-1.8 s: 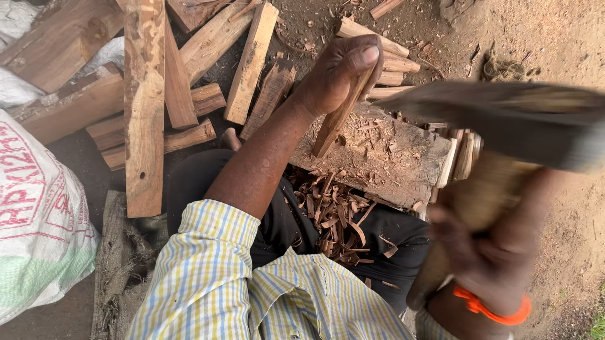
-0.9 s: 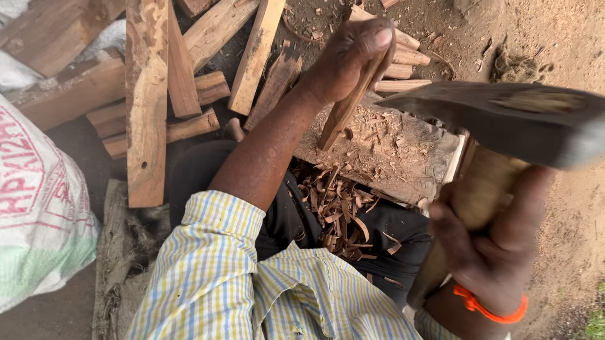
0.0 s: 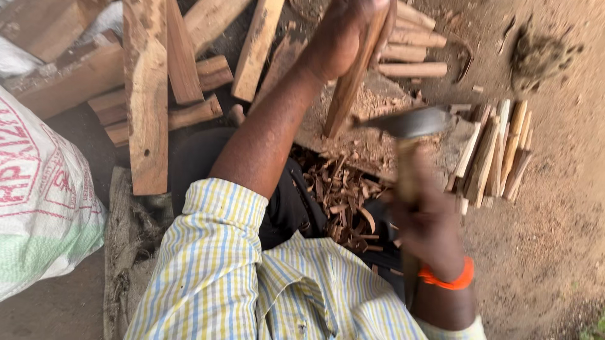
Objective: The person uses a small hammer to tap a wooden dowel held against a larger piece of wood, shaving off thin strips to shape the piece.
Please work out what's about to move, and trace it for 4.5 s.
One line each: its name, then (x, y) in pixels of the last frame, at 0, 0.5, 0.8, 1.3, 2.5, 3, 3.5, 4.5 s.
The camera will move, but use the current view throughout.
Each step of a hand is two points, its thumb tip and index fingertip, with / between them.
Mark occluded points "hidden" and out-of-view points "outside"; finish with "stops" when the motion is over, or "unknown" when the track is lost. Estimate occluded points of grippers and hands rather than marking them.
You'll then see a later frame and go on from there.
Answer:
small adze hammer with wooden handle: (407, 163) (409, 163) (364, 169) (394, 151) (450, 156) (439, 163) (382, 165) (389, 169)
reddish-brown wooden dowel: (351, 79) (346, 73) (348, 79) (351, 85) (351, 84) (350, 78) (354, 88) (359, 95)
left hand: (367, 8)/(374, 39) outside/(376, 26) (373, 3)/(377, 33) (391, 28)/(382, 43) (385, 18)/(382, 32) (377, 4)/(378, 21) (389, 29)/(383, 41) (400, 41)/(398, 47)
right hand: (392, 204)/(415, 153) (389, 198)/(414, 153) (366, 196)/(379, 148) (392, 184)/(417, 142) (412, 198)/(470, 145) (405, 196)/(455, 148) (376, 199)/(393, 145) (379, 199)/(398, 146)

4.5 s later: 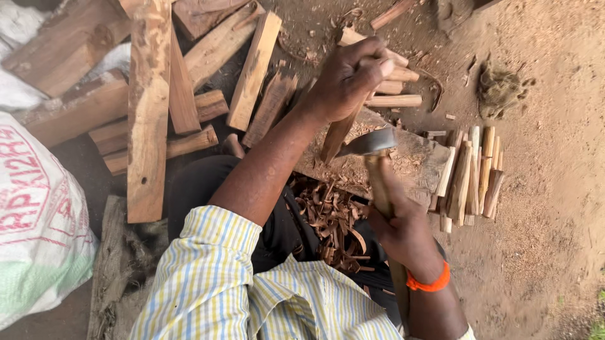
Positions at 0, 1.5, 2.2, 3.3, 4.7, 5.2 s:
small adze hammer with wooden handle: (378, 179) (384, 178) (379, 182) (394, 182) (423, 179) (395, 177)
reddish-brown wooden dowel: (348, 111) (338, 103) (343, 108) (352, 124) (342, 113) (337, 113)
left hand: (383, 64)/(382, 69) (370, 38)/(370, 46) (360, 46)/(364, 78) (389, 73)/(381, 89) (364, 58)/(369, 84) (361, 50)/(363, 77)
right hand: (370, 209)/(385, 158) (377, 207)/(395, 160) (372, 210)/(386, 164) (385, 211)/(403, 160) (390, 214)/(438, 162) (379, 209)/(399, 163)

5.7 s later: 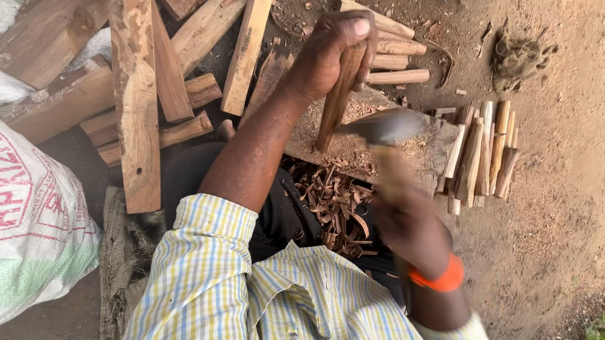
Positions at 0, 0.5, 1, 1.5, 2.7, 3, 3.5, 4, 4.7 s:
small adze hammer with wooden handle: (389, 170) (367, 175) (359, 178) (511, 184) (371, 178) (421, 183) (388, 185) (377, 185) (378, 182)
reddish-brown wooden dowel: (339, 94) (334, 89) (334, 87) (339, 107) (337, 99) (332, 93) (334, 89) (344, 92) outside
left hand: (357, 21)/(367, 49) (348, 12)/(358, 41) outside/(356, 29) (365, 52)/(365, 83) (360, 27)/(360, 59) (350, 20)/(353, 54) (344, 15)/(355, 46) (369, 24)/(357, 26) outside
right hand: (390, 200)/(428, 149) (370, 197)/(378, 156) (360, 199)/(369, 157) (442, 218)/(519, 170) (373, 202)/(383, 155) (390, 212)/(417, 170) (371, 206)/(390, 164) (370, 206)/(390, 163) (366, 201)/(388, 155)

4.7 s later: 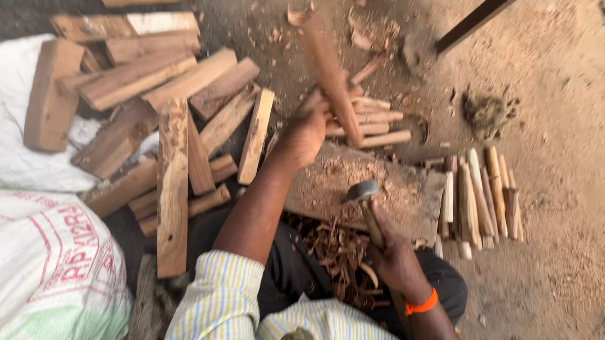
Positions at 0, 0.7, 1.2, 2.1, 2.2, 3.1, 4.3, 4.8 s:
small adze hammer with wooden handle: (372, 223) (366, 221) (475, 193) (461, 199) (464, 200) (438, 194) (365, 205) (396, 196)
reddish-brown wooden dowel: (332, 80) (337, 148) (335, 157) (333, 155) (330, 155) (329, 158) (327, 154) (331, 168)
left hand: (306, 90)/(341, 82) (336, 123)/(353, 129) (340, 120)/(348, 137) (337, 114)/(347, 122) (337, 115)/(346, 125) (334, 112)/(343, 123) (336, 110)/(342, 125) (342, 129)/(345, 138)
right hand: (364, 242)/(375, 198) (364, 246)/(371, 203) (429, 232)/(482, 172) (422, 239)/(466, 186) (419, 240)/(468, 186) (408, 231)/(447, 177) (367, 231)/(366, 186) (390, 230)/(392, 201)

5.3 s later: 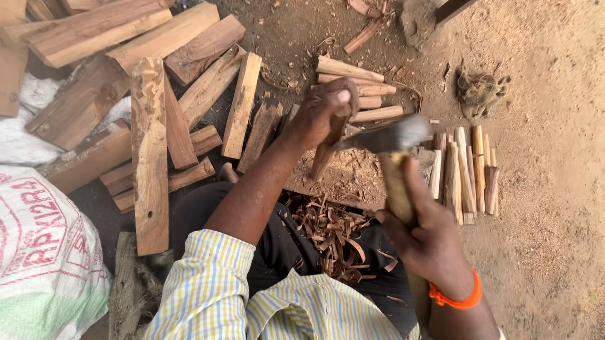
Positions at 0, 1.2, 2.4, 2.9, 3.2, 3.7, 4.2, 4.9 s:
small adze hammer with wooden handle: (395, 181) (461, 180) (378, 184) (414, 185) (451, 182) (398, 176) (381, 182) (473, 184)
left hand: (347, 100)/(348, 112) (348, 102)/(349, 111) (332, 100)/(336, 105) (344, 96)/(351, 105) (345, 95)/(349, 112) (346, 95)/(345, 113) (352, 99)/(348, 109) (340, 86)/(347, 106)
right hand: (391, 217)/(420, 161) (414, 216)/(440, 170) (377, 220)/(382, 172) (394, 224)/(397, 209) (409, 219)/(458, 158) (387, 213)/(427, 152) (378, 223)/(395, 167) (413, 228)/(471, 169)

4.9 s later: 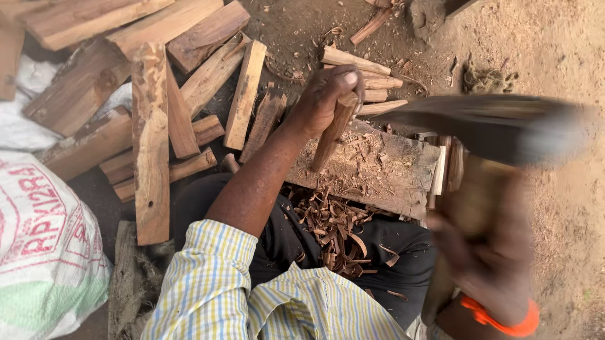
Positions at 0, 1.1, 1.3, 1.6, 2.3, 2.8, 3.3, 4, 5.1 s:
small adze hammer with wooden handle: (485, 179) (481, 184) (378, 179) (473, 181) (371, 182) (367, 185) (369, 190) (458, 179) (511, 202)
reddish-brown wooden dowel: (334, 133) (333, 131) (334, 126) (332, 127) (332, 126) (327, 127) (331, 131) (334, 137) (330, 147)
left hand: (349, 80)/(355, 101) (347, 79)/(352, 95) (349, 81)/(347, 95) (349, 86)/(352, 97) (338, 74)/(349, 98) (336, 73)/(347, 94) (346, 84)/(367, 82) (346, 93)/(353, 109) (348, 100)/(347, 116)
right hand: (422, 223)/(483, 164) (421, 219)/(482, 171) (372, 212)/(387, 160) (420, 220)/(477, 166) (373, 214)/(382, 159) (359, 215)/(373, 161) (368, 219)/(375, 169) (414, 224)/(450, 172) (443, 236)/(492, 186)

